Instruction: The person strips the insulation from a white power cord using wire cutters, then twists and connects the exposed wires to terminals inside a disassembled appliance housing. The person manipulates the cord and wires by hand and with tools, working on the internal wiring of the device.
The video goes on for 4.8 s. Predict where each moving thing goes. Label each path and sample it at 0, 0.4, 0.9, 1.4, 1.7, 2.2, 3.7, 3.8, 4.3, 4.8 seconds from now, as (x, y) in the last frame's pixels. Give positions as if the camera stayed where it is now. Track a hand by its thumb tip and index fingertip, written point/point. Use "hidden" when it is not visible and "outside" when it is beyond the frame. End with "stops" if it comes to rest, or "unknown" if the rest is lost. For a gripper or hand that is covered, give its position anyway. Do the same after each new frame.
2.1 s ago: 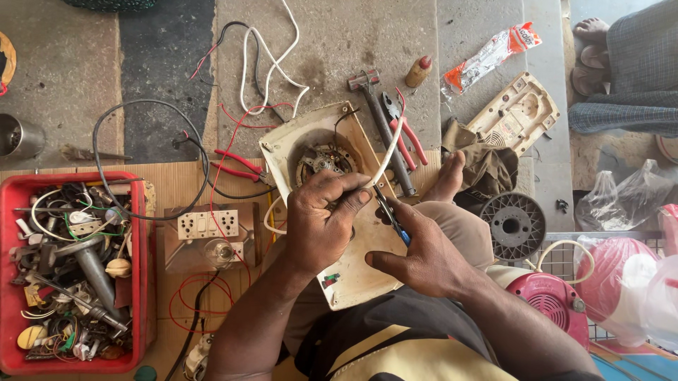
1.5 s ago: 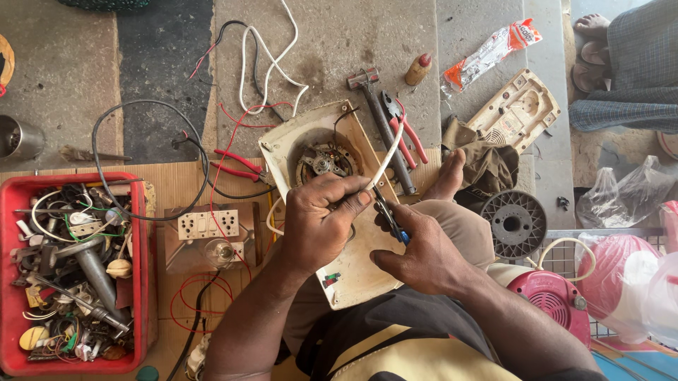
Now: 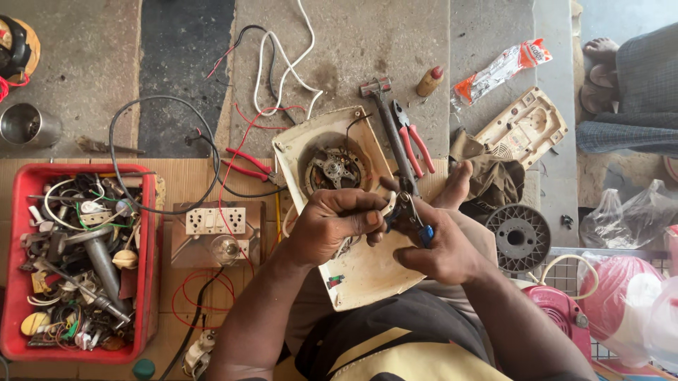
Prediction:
blue-handled wire cutters: (409, 215) (418, 209) (392, 211) (394, 211) (395, 213) (408, 211) (443, 215) (431, 235) (406, 218) (406, 219)
thin green wire: hidden hidden hidden hidden hidden hidden hidden (480, 198) (442, 165) (424, 153)
left hand: (374, 216)/(385, 207) (348, 181)/(356, 167) (366, 187)/(375, 173) (369, 186)/(377, 172) (371, 191)/(378, 175) (232, 162)/(217, 146) (372, 193)/(381, 183) (372, 189)/(380, 179) (385, 199)/(390, 184) (386, 199)/(390, 186)
right hand: (400, 258)/(385, 182) (387, 247)/(388, 190) (380, 250)/(376, 193) (385, 253)/(382, 192) (391, 250)/(387, 218) (388, 239)/(391, 191) (412, 250)/(430, 177) (401, 263)/(409, 199) (395, 250)/(401, 189) (397, 250)/(398, 189)

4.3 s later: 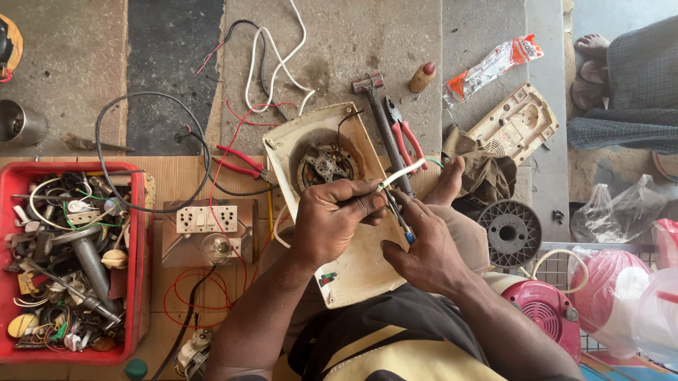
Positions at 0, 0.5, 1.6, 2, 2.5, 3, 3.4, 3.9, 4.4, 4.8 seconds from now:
white power cord: (312, 92) (312, 93) (289, 99) (287, 100) (286, 100) (283, 105) (301, 94) (307, 91) stops
blue-handled wire cutters: (399, 216) (399, 217) (424, 160) (434, 140) (431, 143) (422, 183) (390, 211) (380, 210) stops
thin green wire: (434, 162) (417, 150) hidden hidden hidden hidden hidden (421, 115) (417, 117) (425, 104)
left hand: (377, 197)/(383, 182) (378, 197)/(383, 184) (394, 174)/(400, 171) (399, 180)/(400, 169) (412, 202)/(412, 186) (365, 184)/(367, 166) (350, 197)/(354, 180) (349, 198)/(356, 182) (353, 201)/(357, 185) (347, 192)/(357, 179)
right hand: (388, 248)/(394, 187) (390, 248)/(391, 187) (426, 129)/(414, 124) (424, 115)/(400, 132) (417, 130)/(400, 131) (408, 195)/(405, 171) (374, 245)/(376, 192) (373, 246)/(378, 188) (380, 245)/(376, 193) (384, 242)/(372, 191)

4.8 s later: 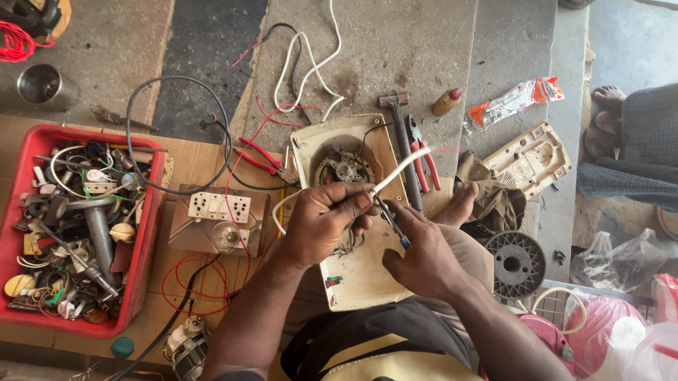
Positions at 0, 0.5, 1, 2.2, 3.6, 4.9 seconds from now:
white power cord: (343, 98) (338, 100) (329, 101) (340, 99) (325, 114) (332, 111)
blue-handled wire cutters: (391, 222) (448, 260) (447, 264) hidden (455, 287) (455, 287)
thin green wire: (452, 127) (466, 111) hidden hidden (330, 175) (381, 218)
left hand: (364, 200)/(375, 189) (330, 179)/(341, 183) (361, 215)/(363, 191) (380, 276)/(353, 269) (291, 248)/(302, 227) (345, 244)/(344, 237)
right hand: (391, 254)/(386, 204) (443, 305)/(432, 240) (424, 275)/(461, 239) (400, 266)/(401, 264) (533, 290)/(529, 280) (549, 194)/(535, 186)

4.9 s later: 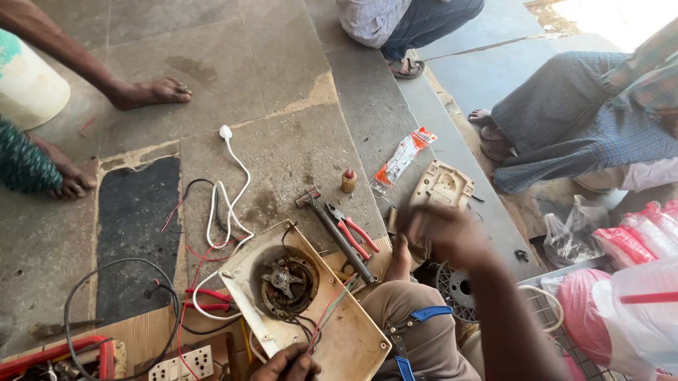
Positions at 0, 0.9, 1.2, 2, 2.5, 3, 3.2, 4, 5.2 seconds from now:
blue-handled wire cutters: (403, 331) (403, 331) (403, 331) (403, 331) (403, 331) (403, 331) (403, 331) (406, 338) (423, 297)
thin green wire: (335, 304) (354, 285) (355, 291) (363, 303) (219, 269) (385, 311) (379, 308) (340, 286) (308, 264)
left hand: (311, 346)/(311, 339) (345, 349)/(347, 340) (342, 348)/(346, 339) (317, 333)/(320, 327) (232, 330)/(228, 327) (335, 345)/(326, 332) (327, 338)/(315, 319) (302, 336)/(296, 322) (299, 323)/(297, 310)
right hand: (417, 227)/(405, 226) (360, 317)/(355, 320) (357, 314)/(355, 318) (348, 326)/(346, 325) outside/(342, 380) (344, 323)/(336, 322) (349, 314)/(338, 312) (421, 327)/(416, 307) (424, 315)/(419, 287)

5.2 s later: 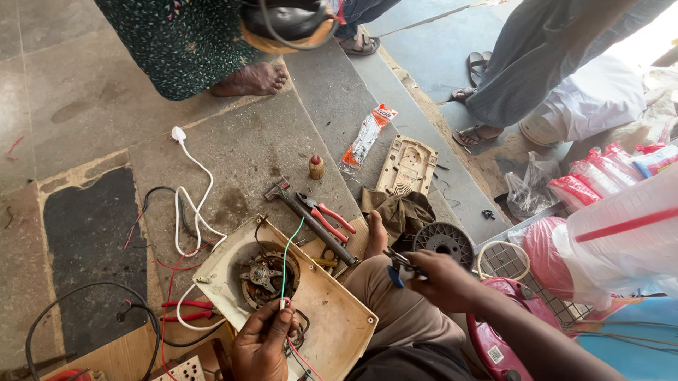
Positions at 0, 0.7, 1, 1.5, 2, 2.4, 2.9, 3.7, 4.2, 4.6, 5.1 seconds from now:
white power cord: (225, 237) (221, 238) (207, 245) (188, 257) (192, 255) (195, 253) (198, 253) (214, 243) (217, 240) (218, 241) (208, 248)
blue-handled wire cutters: (403, 267) (398, 271) (384, 260) (351, 292) (350, 309) (360, 299) (394, 308) (387, 296) stops
thin green wire: (286, 254) (253, 250) (291, 232) (334, 227) (369, 248) (353, 237) (315, 228) (370, 217) hidden hidden hidden
left hand: (286, 314)/(282, 302) (263, 311)/(264, 290) (303, 315)/(305, 280) (314, 323)/(321, 271) (312, 352)/(337, 302) (312, 349)/(332, 288) (303, 318)/(303, 271) (333, 329)/(340, 301) (312, 325)/(314, 309) outside/(298, 375) (346, 359)/(346, 346)
right hand: (406, 284)/(398, 258) (399, 293)/(386, 271) (383, 285)/(361, 254) (355, 322)/(318, 274) (366, 327)/(320, 290) (360, 319)/(336, 282) (388, 326)/(395, 271) (357, 253)/(349, 255) (325, 339)/(316, 318) (369, 344)/(364, 343) (396, 315)/(392, 318)

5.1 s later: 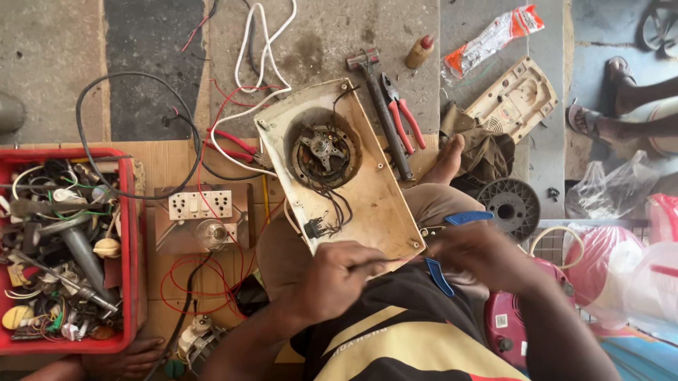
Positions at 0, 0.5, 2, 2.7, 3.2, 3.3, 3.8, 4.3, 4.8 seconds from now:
white power cord: (288, 89) (295, 87) (299, 79) (277, 96) (274, 100) (274, 100) (291, 85) (298, 65) (212, 112)
cream plastic vented base plate: (512, 102) (512, 102) (512, 102) (512, 102) (508, 101) (507, 101) (521, 99) (568, 79) (367, 155)
olive-brown cloth rag: (479, 150) (479, 150) (480, 132) (470, 166) (476, 167) (476, 167) (476, 167) (476, 167) hidden
left hand: (383, 265)/(386, 254) (341, 234)/(340, 221) (282, 209)/(278, 204) (262, 214)/(255, 223) (258, 226)/(252, 237) (257, 227)/(251, 238) (280, 221)/(274, 219) (208, 200)/(203, 192) (71, 223)/(58, 211)
right hand: (443, 249)/(435, 250) (459, 242)/(460, 227) (460, 149)/(475, 128) (459, 170)/(454, 169) (485, 135)/(485, 146) (486, 136)/(487, 145) (517, 126)/(521, 128) (592, 124)/(603, 104) (442, 184)/(438, 148)

